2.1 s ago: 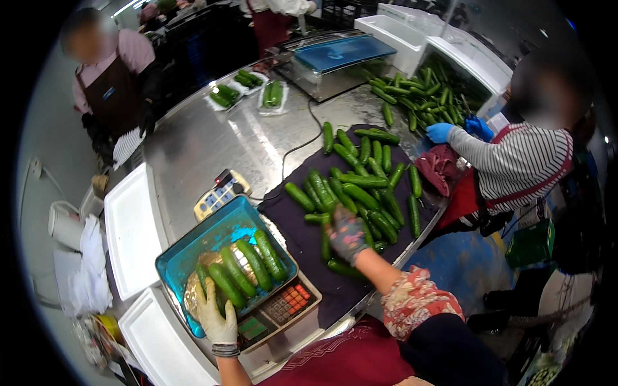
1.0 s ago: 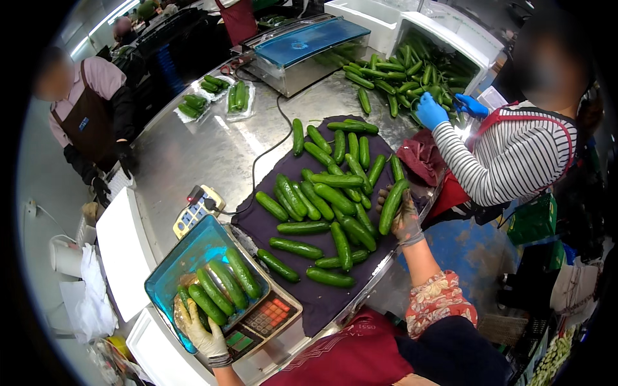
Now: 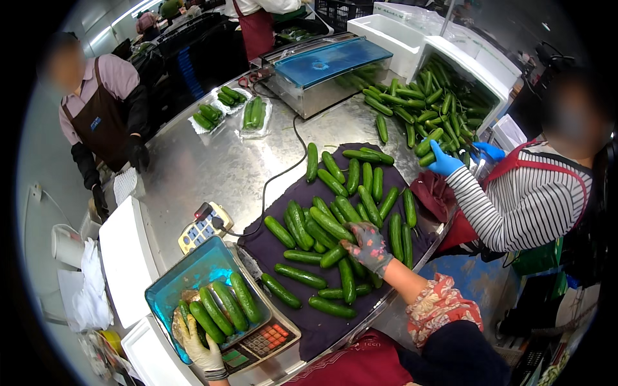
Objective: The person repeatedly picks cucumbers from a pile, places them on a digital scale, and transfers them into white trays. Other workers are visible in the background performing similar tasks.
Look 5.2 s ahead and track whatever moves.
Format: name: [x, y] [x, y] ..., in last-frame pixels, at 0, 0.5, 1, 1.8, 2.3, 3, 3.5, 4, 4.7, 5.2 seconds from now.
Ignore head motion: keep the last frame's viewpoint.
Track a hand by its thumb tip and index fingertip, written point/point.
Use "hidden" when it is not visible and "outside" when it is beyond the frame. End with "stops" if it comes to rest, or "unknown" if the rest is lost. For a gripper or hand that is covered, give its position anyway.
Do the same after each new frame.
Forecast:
green cucumber: hidden hidden hidden [288, 253] [251, 303] [270, 268] [254, 303] [220, 344] [283, 292] [263, 306]
dark green cucumber: [184, 313] [184, 313] [186, 316] [192, 323] [194, 324] [187, 319] stops
left hand: [204, 336]/[189, 317] [205, 338]/[189, 319] [204, 338]/[189, 319] [197, 336]/[181, 321] [191, 342]/[177, 328] [201, 328]/[179, 310] [242, 307]/[223, 299] [233, 362]/[215, 349] [245, 369]/[249, 361] [229, 352]/[224, 353]
right hand: [344, 241]/[346, 225] [355, 193]/[357, 186] [328, 159]/[331, 157] [300, 258]/[283, 242] [263, 307]/[238, 301] [279, 280]/[270, 264] [262, 317]/[249, 301] [266, 331]/[248, 306] [281, 286]/[272, 265] [264, 307]/[255, 296]

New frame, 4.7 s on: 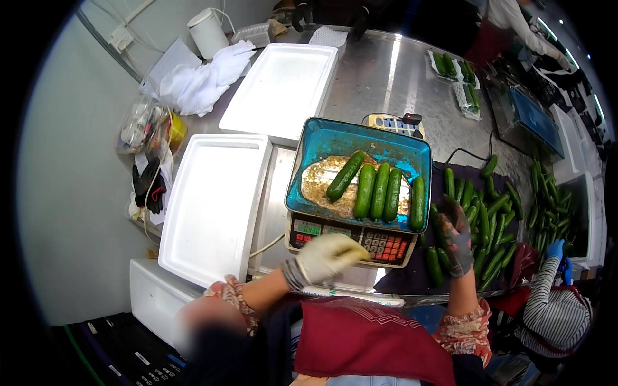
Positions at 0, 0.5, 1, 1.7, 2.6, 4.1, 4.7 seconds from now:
bunch of green cucumbers: [380, 191] [380, 191] [380, 191] [380, 191] [380, 191] [380, 191] [366, 183]
green cucumber: [438, 224] [423, 221] [428, 233] [445, 213] hidden hidden hidden
dark green cucumber: [346, 176] [346, 176] [346, 176] [346, 176] [331, 159] [424, 243] hidden
left hand: [358, 257]/[362, 254] [330, 231]/[321, 229] [295, 286]/[298, 279] [320, 264]/[320, 263] [324, 175]/[322, 154] [386, 242]/[397, 207] [341, 159]/[346, 163]
right hand: [447, 219]/[448, 200] [426, 222]/[422, 209] [430, 239]/[428, 229] [447, 225]/[449, 224] [420, 229]/[419, 215] [425, 238]/[414, 221] [390, 189]/[394, 185]

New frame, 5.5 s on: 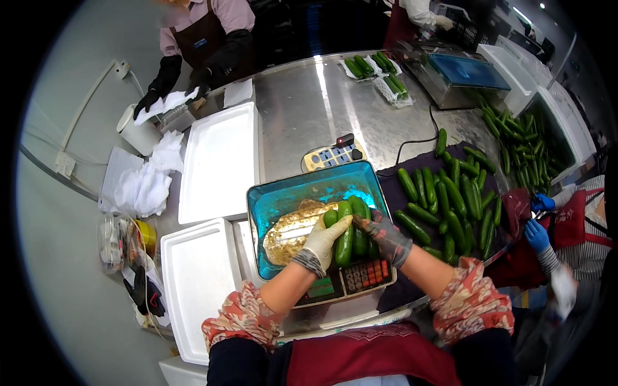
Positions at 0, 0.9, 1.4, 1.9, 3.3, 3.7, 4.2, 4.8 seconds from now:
bunch of green cucumbers: [350, 230] [269, 246] [251, 246] [246, 253] [206, 166] [213, 139] stops
left hand: [349, 219]/[346, 209] [240, 252]/[260, 219] [220, 249]/[251, 214] [218, 254]/[243, 223] [201, 160]/[208, 155] [183, 135]/[195, 131] [218, 175]/[224, 152] [282, 225]/[302, 214]
right hand: [357, 222]/[354, 210] [311, 228]/[304, 200] [392, 194]/[390, 183] [410, 165]/[410, 162] [439, 255]/[439, 249] [437, 261]/[434, 256] [431, 268]/[427, 261] [430, 281]/[427, 273]

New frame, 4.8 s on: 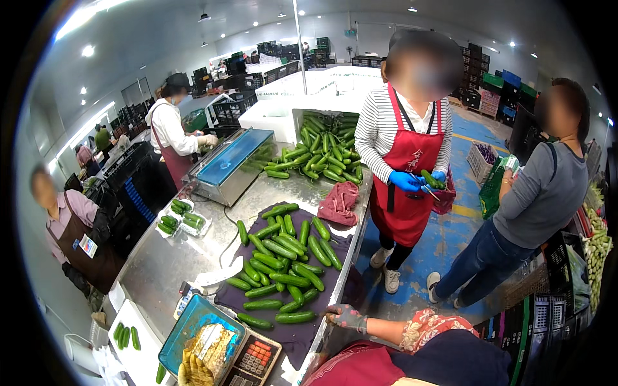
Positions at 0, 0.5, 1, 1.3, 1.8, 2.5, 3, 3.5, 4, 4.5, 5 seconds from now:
bunch of green cucumbers: hidden hidden hidden hidden hidden [284, 265] [281, 287] [276, 284] [272, 289] [265, 308] [281, 305]
green cucumber: hidden hidden hidden hidden hidden hidden hidden [294, 221] [278, 292] [271, 309] [287, 305]
green cucumber: hidden hidden hidden hidden hidden hidden hidden [275, 248] [275, 248] [278, 258] [276, 275]
left hand: [178, 365]/[183, 352] [215, 367]/[222, 355] [263, 361]/[271, 350] [275, 365]/[284, 355] [278, 343]/[288, 335] [273, 272]/[292, 263] [272, 290]/[289, 282] [269, 286]/[284, 277] [269, 298]/[274, 284] [262, 319]/[262, 305] [275, 318]/[279, 301]
right hand: [325, 318]/[320, 314] [335, 323]/[329, 321] [343, 321]/[337, 321] [333, 294]/[331, 294] [306, 246]/[308, 234] [310, 270]/[300, 263] [277, 259]/[266, 240] [297, 219]/[292, 213] [270, 243]/[263, 238] [279, 257]/[271, 249] [290, 283]/[283, 284]

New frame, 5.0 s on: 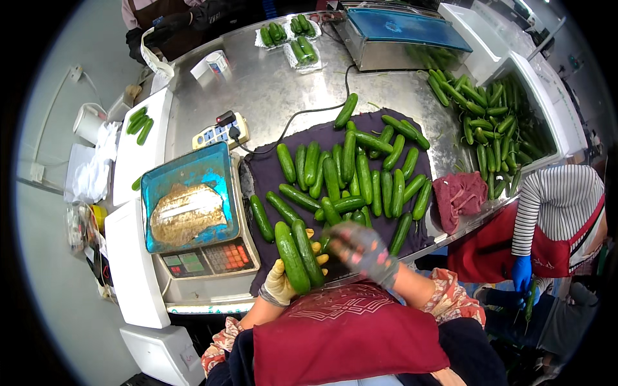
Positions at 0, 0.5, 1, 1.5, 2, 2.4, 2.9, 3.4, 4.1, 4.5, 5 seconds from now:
bunch of green cucumbers: [299, 257] [281, 272] [256, 285] [219, 290] [200, 286] [172, 242] [181, 214] [180, 214] [180, 214] [168, 208] [130, 221]
green cucumber: [307, 253] [289, 268] [265, 279] [230, 285] [212, 282] [171, 237] hidden hidden hidden hidden hidden
green cucumber: hidden hidden [340, 206] [340, 206] [313, 199] [249, 205] [191, 202] [191, 202] [191, 202] hidden hidden
left hand: [279, 260]/[307, 234] [257, 279]/[289, 247] [235, 291]/[264, 258] [201, 290]/[232, 268] [184, 286]/[215, 264] [167, 236]/[185, 223] [166, 207]/[169, 193] [130, 225]/[136, 212] [160, 205]/[172, 203] [165, 202]/[178, 195] [131, 217]/[150, 197]
right hand: [334, 245]/[328, 235] [331, 221]/[343, 189] [379, 206]/[379, 191] [343, 236]/[336, 214] [308, 203]/[314, 190] [249, 219]/[257, 202] [218, 217]/[224, 203] [253, 243]/[255, 230] [217, 192]/[225, 193] [174, 208]/[181, 191] [136, 226]/[132, 199]

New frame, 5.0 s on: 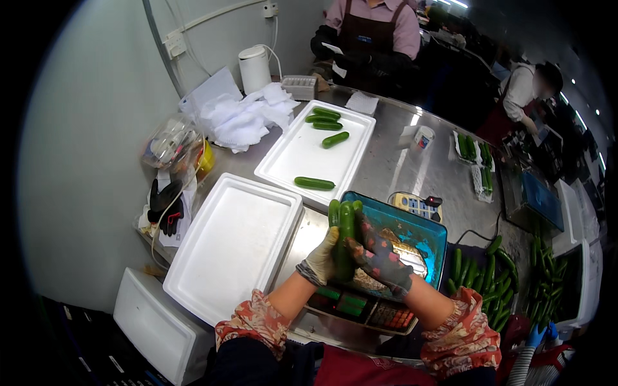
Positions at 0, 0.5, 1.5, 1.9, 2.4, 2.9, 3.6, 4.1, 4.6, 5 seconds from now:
bunch of green cucumbers: [345, 236] [290, 238] [238, 194] [227, 199] [233, 204] [247, 213] stops
green cucumber: hidden hidden hidden hidden hidden hidden [453, 310] [428, 334] [433, 346] [433, 337]
green cucumber: hidden hidden hidden hidden hidden hidden [462, 332] [462, 332] [464, 329] [439, 336]
left hand: [333, 227]/[358, 221] [266, 229]/[301, 214] [226, 194]/[210, 186] [261, 190]/[249, 174] [220, 191]/[216, 187] [239, 179]/[235, 168] [413, 337]/[427, 323] [428, 347]/[429, 342] [442, 349]/[441, 351] [443, 339]/[446, 331]
right hand: [348, 245]/[352, 214] [327, 240]/[321, 228] [441, 296]/[429, 287] [436, 304]/[429, 298] [424, 307]/[418, 299] [401, 332]/[399, 323] [445, 323]/[451, 316] [471, 342]/[487, 339] [464, 329]/[473, 324] [468, 329]/[472, 318]

